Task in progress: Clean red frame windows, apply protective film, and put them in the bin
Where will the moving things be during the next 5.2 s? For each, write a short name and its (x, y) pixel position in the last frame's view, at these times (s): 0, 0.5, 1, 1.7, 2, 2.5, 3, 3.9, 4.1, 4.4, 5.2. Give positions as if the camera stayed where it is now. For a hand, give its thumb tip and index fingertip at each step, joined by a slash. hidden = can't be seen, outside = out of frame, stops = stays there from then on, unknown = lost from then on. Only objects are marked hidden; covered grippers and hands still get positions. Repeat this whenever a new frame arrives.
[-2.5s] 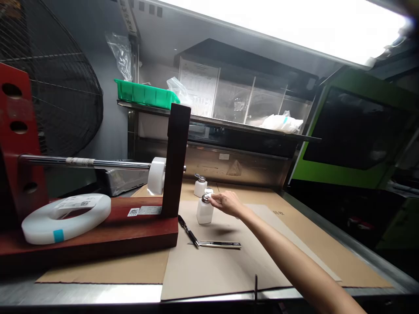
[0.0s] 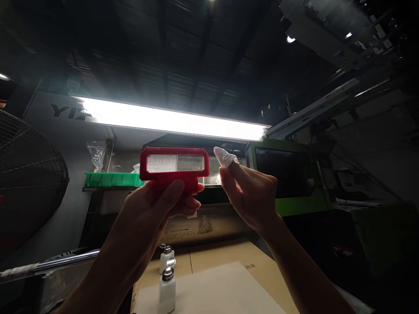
red plastic frame with clear window: (175, 168) (178, 171) (176, 171) (176, 169) (177, 171) (177, 171) (176, 172) (176, 177) (172, 206) (139, 246) outside
white wiping cloth: (225, 158) (196, 169) (200, 163) (225, 215) (219, 221) (217, 223) (214, 223) (221, 209) (235, 218) outside outside
left hand: (188, 179)/(192, 184) (194, 183)/(196, 188) (189, 182)/(193, 189) (186, 180)/(192, 183) (186, 181)/(193, 185) (185, 181)/(190, 186) (185, 182)/(189, 184) (185, 189)/(189, 190) (175, 228)/(178, 231) unknown
right hand: (221, 170)/(213, 157) (198, 179)/(191, 165) (199, 172)/(195, 159) (222, 164)/(206, 178) (217, 163)/(193, 172) (219, 165)/(199, 173) (220, 167)/(207, 181) (226, 164)/(222, 184) (235, 184)/(228, 204) (187, 301)/(184, 292) (105, 287)/(113, 289)

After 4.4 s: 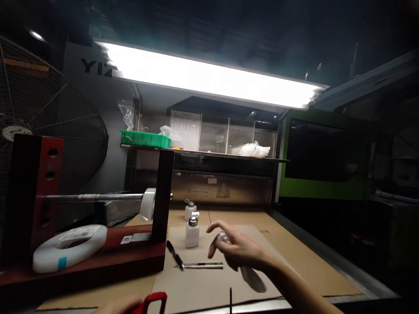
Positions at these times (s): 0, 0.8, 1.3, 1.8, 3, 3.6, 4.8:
red plastic frame with clear window: (177, 192) (121, 246) (135, 241) (140, 240) (140, 240) (138, 242) (137, 245)
white wiping cloth: (247, 272) (166, 243) (160, 280) (165, 290) (163, 269) (223, 278) (191, 217)
slim metal utility knife: (203, 265) (203, 265) (203, 265) (203, 265) (203, 265) (191, 264) (155, 220)
right hand: (215, 244)/(212, 236) (146, 219)/(152, 222) (141, 248)/(147, 251) (143, 257)/(149, 260) (162, 263)/(152, 243) (195, 271)/(197, 265) (166, 219)/(164, 224)

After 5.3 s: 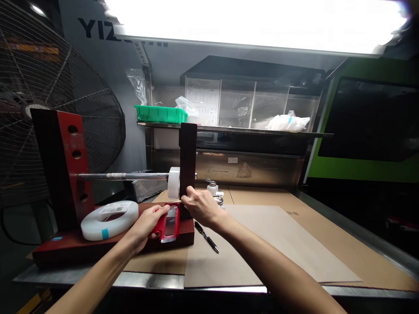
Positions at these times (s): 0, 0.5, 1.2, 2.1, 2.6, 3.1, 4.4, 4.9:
red plastic frame with clear window: (168, 224) (164, 233) (176, 245) (158, 217) (161, 216) (171, 221) stops
white wiping cloth: (218, 201) (236, 231) (219, 248) (203, 230) (194, 229) (201, 281) (209, 282) (214, 264)
slim metal utility knife: (181, 202) (235, 237) hidden (247, 248) stops
left hand: (173, 204)/(168, 214) (176, 212)/(165, 224) (177, 221)/(171, 238) (150, 208)/(153, 205) (151, 208)/(154, 205) (169, 203)/(165, 209) (174, 212)/(164, 209) (171, 209)/(163, 210)
right hand: (189, 200)/(186, 204) (231, 239)/(229, 232) (186, 227)/(189, 234) (184, 193)/(183, 205) (177, 202)/(180, 204) (176, 242)/(180, 243) (180, 239)/(185, 244) (178, 247)/(171, 245)

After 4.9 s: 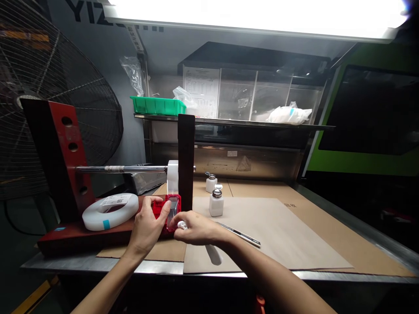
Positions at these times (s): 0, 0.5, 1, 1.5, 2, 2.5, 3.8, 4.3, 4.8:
red plastic frame with clear window: (169, 214) (168, 215) (167, 213) (165, 213) (162, 216) (164, 214) (161, 216) (160, 225) hidden
white wiping cloth: (211, 252) (182, 231) (216, 220) (212, 223) (232, 225) (257, 237) (222, 200) (238, 223) (219, 279)
slim metal utility knife: (240, 235) (240, 235) (240, 235) (240, 235) (238, 234) (231, 216) (188, 196) (232, 229) (243, 233)
left hand: (169, 201)/(161, 202) (163, 201)/(162, 204) (159, 199)/(159, 201) (156, 199)/(156, 200) (163, 196)/(158, 203) (170, 197)/(159, 205) (167, 199)/(156, 209) (159, 201)/(157, 216) unknown
right hand: (177, 237)/(169, 235) (180, 237)/(174, 230) (183, 223)/(171, 199) (180, 230)/(171, 198) (229, 223)/(230, 225) (232, 219)/(230, 216) (196, 197)/(191, 201) (234, 226)/(232, 225) (188, 258)/(181, 244)

